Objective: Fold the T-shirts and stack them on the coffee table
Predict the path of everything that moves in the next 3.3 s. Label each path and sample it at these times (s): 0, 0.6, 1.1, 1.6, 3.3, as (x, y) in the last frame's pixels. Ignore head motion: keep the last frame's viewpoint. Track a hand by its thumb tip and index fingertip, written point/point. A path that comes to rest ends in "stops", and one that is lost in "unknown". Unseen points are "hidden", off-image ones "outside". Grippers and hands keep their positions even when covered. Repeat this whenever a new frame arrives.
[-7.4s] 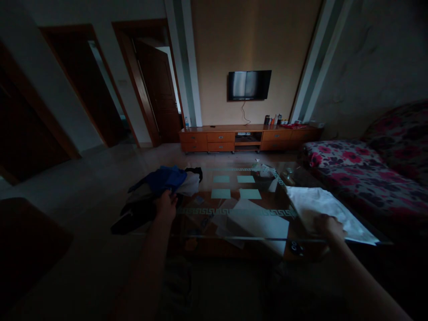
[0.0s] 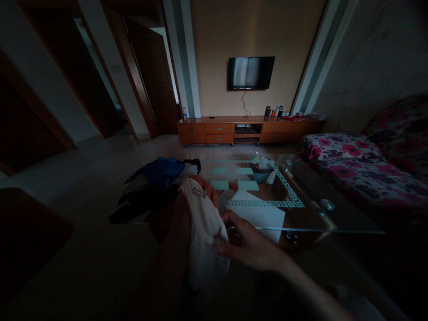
white T-shirt with dark print: (206, 245) (226, 242) (237, 242) (240, 242) (235, 241)
left hand: (194, 183)/(200, 191) (193, 194)/(190, 183) (186, 192)/(189, 184) (178, 179)/(177, 177) (165, 174)/(164, 178)
right hand: (217, 253)/(218, 232) (263, 195)/(262, 195) (302, 189)/(299, 184) (302, 189)/(301, 196) (310, 189)/(313, 189)

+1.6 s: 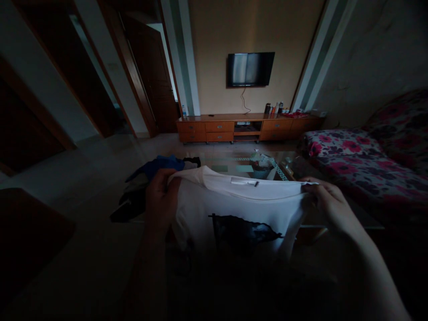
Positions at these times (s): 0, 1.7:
left hand: (178, 177)/(178, 175) (166, 173)/(165, 176)
right hand: (303, 186)/(302, 193) (310, 186)/(313, 186)

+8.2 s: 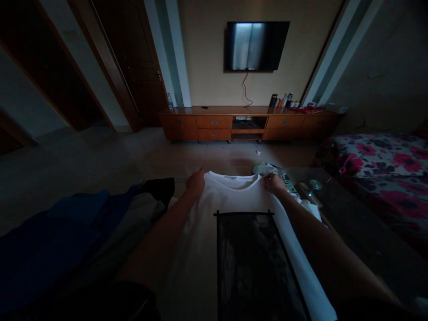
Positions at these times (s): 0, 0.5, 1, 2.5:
white T-shirt with dark print: (251, 267) (251, 265) (250, 268) (257, 293)
left hand: (202, 176)/(204, 175) (213, 182)/(213, 181) (217, 188)/(216, 187) (217, 228)/(216, 212)
right hand: (267, 177)/(267, 179) (259, 181)/(261, 179) (257, 186)/(258, 179) (336, 213)/(342, 212)

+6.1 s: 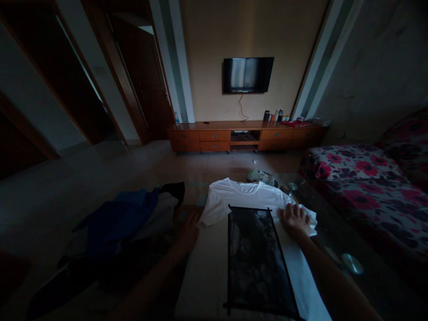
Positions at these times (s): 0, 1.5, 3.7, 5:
white T-shirt with dark print: (255, 259) (254, 262) (240, 244) (240, 244)
left hand: (197, 227)/(199, 215) (214, 228)/(214, 214) (217, 212)/(215, 201) (206, 212)/(204, 200)
right hand: (282, 211)/(289, 205) (296, 205)/(301, 207) unknown

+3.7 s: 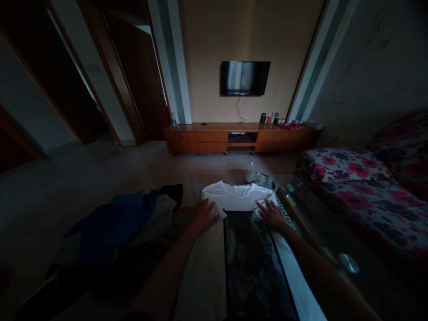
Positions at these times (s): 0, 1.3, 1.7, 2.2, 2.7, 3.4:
white T-shirt with dark print: (253, 266) (253, 266) (253, 266) (253, 266) (253, 266) (242, 273)
left hand: (217, 214)/(215, 203) (206, 214)/(204, 202) (204, 213)/(201, 202) (171, 290)/(171, 293) outside unknown

